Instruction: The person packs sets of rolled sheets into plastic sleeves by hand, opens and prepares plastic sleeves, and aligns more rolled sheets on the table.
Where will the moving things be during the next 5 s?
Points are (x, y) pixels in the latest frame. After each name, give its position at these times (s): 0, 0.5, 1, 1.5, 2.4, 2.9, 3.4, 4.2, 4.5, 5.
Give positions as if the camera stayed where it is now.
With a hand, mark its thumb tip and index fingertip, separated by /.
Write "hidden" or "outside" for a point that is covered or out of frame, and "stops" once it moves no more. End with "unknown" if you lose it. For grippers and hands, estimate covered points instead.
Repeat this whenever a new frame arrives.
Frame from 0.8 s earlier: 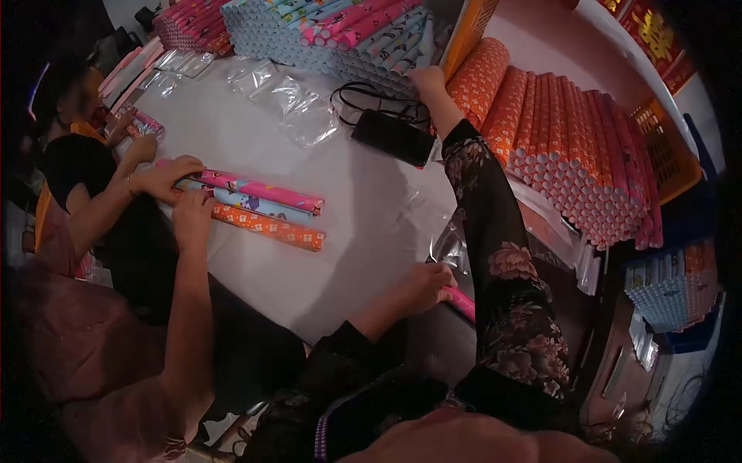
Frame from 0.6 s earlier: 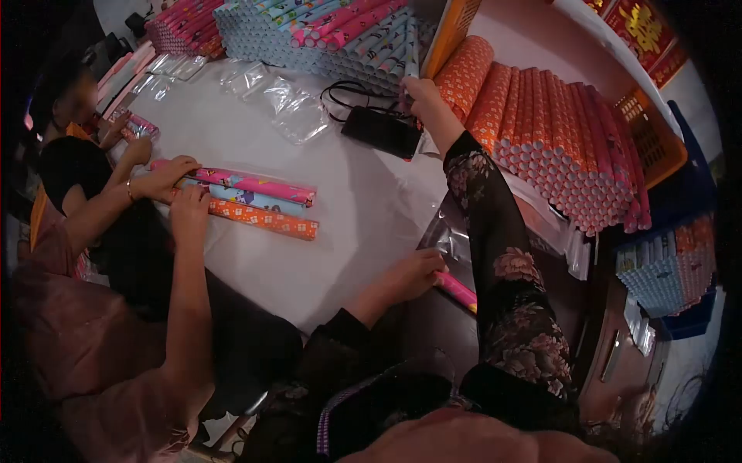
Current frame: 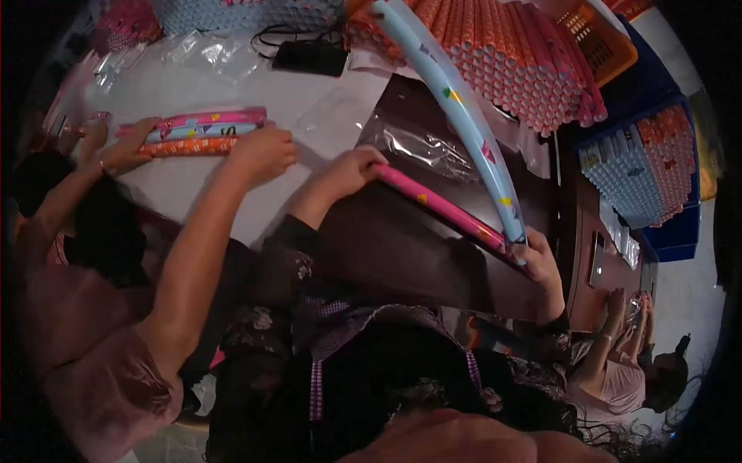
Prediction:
light blue patterned roll: (464, 110) (447, 244) (453, 232) (455, 230) (465, 231) (463, 234) (452, 222) (453, 225) (455, 225) (462, 231)
orange patterned roll: hidden hidden hidden hidden hidden hidden (490, 18) (483, 22) (486, 26) (515, 95)
pink patterned roll: (443, 207) (463, 219) (463, 215) (464, 212) (473, 215) (470, 217) (458, 204) (459, 207) (460, 207) (470, 214)
left hand: (383, 170)/(384, 163) (376, 162)/(381, 158) (372, 170)/(385, 164) (376, 193)/(389, 167) stops
right hand: (514, 249)/(510, 245) (519, 302)/(516, 288) (522, 290)/(525, 279) (524, 281)/(527, 268) (507, 263)/(515, 243) (507, 84)/(513, 81) (481, 34)/(488, 37) (479, 57)/(482, 59) (479, 58)/(483, 62) (530, 169)/(519, 167)

